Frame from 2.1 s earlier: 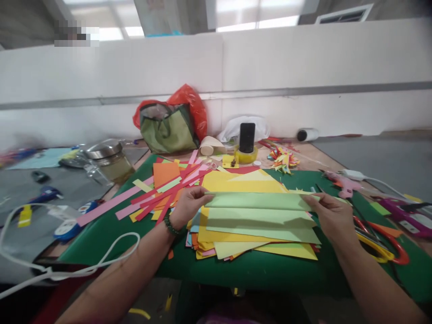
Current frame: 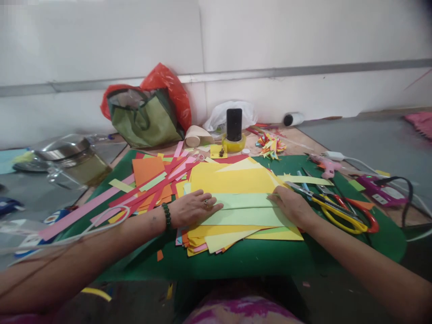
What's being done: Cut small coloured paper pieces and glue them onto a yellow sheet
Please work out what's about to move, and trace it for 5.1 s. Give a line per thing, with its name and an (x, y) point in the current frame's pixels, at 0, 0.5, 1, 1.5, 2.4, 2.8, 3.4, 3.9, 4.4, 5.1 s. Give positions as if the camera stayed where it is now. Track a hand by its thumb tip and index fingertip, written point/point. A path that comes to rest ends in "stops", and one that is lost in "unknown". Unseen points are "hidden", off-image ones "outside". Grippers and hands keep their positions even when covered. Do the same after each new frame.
light green creased paper strip: (235, 202) (236, 202) (237, 202) (234, 202) (233, 200) (231, 196) (229, 197) (230, 199) (233, 183) (235, 192)
left hand: (207, 208)/(223, 207) (208, 219)/(236, 205) (207, 218)/(228, 208) (180, 225)/(199, 214) (211, 205)/(211, 209) (209, 196)/(204, 201) (208, 201)/(201, 203) (208, 204)/(205, 194) (204, 194)/(213, 177) (205, 195)/(206, 200)
right hand: (270, 194)/(274, 199) (263, 204)/(242, 203) (277, 212)/(258, 207) (301, 217)/(273, 208) (253, 203)/(254, 207) (252, 191)/(253, 195) (252, 193)/(256, 197) (257, 199)/(260, 194) (263, 181)/(259, 183) (267, 198)/(257, 199)

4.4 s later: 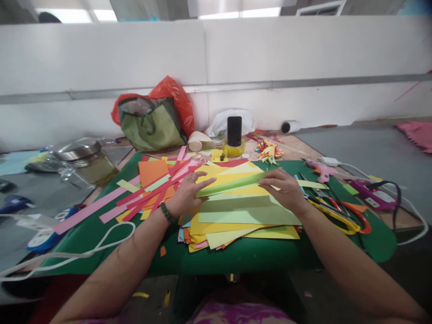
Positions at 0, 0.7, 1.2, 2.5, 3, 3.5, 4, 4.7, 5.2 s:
light green creased paper strip: (233, 184) (235, 194) (234, 200) (230, 192) (236, 185) (235, 187) (233, 204) (235, 204) (238, 205)
left hand: (206, 195)/(215, 179) (207, 196)/(208, 200) (207, 200)/(209, 202) (199, 184)/(193, 185) (199, 180)/(191, 182) (199, 183)/(192, 186) (198, 201)/(195, 203) (208, 214)/(223, 207) (209, 223)/(224, 207)
right hand: (261, 183)/(257, 185) (265, 199)/(256, 201) (262, 209)/(257, 208) (255, 191)/(258, 193) (275, 181)/(282, 172) (282, 181)/(286, 181) (267, 195)/(270, 198) (266, 197)/(267, 199) (252, 216)/(239, 214)

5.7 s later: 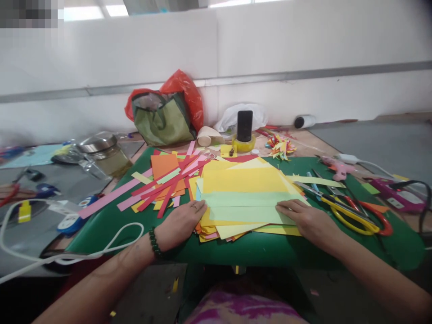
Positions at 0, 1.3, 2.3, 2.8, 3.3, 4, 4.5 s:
light green creased paper strip: (246, 200) (241, 195) (240, 197) (240, 197) (242, 193) (240, 193) (237, 190)
left hand: (197, 215)/(207, 208) (213, 199)/(218, 185) (209, 204)/(212, 206) (213, 205)/(211, 210) (209, 195)/(207, 200) (218, 198)/(221, 199) (216, 188)/(215, 194)
right hand: (300, 214)/(276, 208) (271, 193)/(271, 197) (273, 206)/(263, 206) (273, 205)/(265, 206) (274, 196)/(271, 198) (261, 199)/(252, 194) (258, 189)/(256, 194)

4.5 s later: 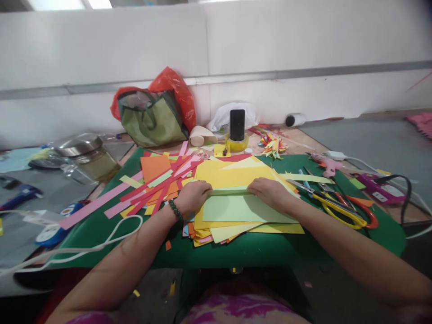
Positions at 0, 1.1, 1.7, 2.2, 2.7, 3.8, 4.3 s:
light green creased paper strip: (231, 191) (232, 190) (227, 196) (220, 185) (226, 175) (234, 196) (236, 200)
left hand: (210, 190)/(209, 195) (208, 189)/(206, 193) (216, 195)/(217, 175) (213, 184)/(215, 175) (201, 175)/(200, 169) (200, 205)/(201, 208) (204, 205)/(202, 209)
right hand: (251, 189)/(250, 194) (254, 185)/(259, 188) (235, 204)/(228, 183) (223, 193)/(228, 196) (250, 175)/(251, 173) (267, 201)/(262, 203) (270, 205)/(266, 209)

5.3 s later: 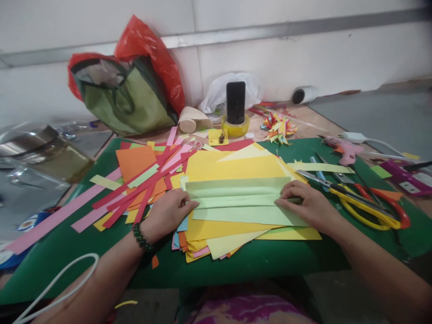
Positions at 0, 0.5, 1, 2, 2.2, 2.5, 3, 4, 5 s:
left hand: (197, 201)/(184, 209) (192, 204)/(181, 211) (193, 205)/(180, 211) (194, 206)/(179, 211) (194, 205)/(177, 210) (195, 206)/(179, 210) (193, 205)/(181, 211) (200, 215)/(214, 209) (243, 256)/(238, 205)
right hand: (274, 198)/(282, 204) (275, 201)/(282, 205) (275, 200)/(283, 205) (281, 198)/(292, 204) (285, 198)/(293, 204) (287, 198)/(293, 204) (286, 200)/(293, 204) (299, 202)/(279, 184) (267, 212)/(241, 203)

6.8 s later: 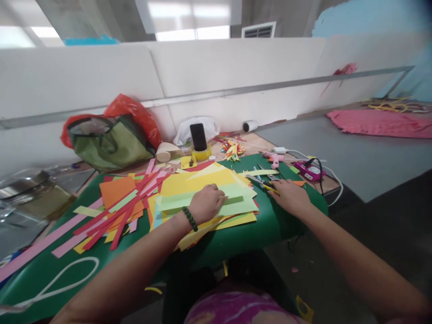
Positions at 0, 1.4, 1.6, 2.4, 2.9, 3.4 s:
light green creased paper strip: (199, 198) hidden (205, 200) (204, 201) (206, 203) (210, 208)
black and yellow utility knife: (266, 186) (272, 219) (272, 221) (265, 223) (263, 222) (272, 222)
right hand: (269, 190)/(271, 186) (282, 222)/(274, 217) (282, 224)/(273, 218) (272, 227)/(265, 221) (270, 225)/(264, 220) (278, 225)/(272, 219)

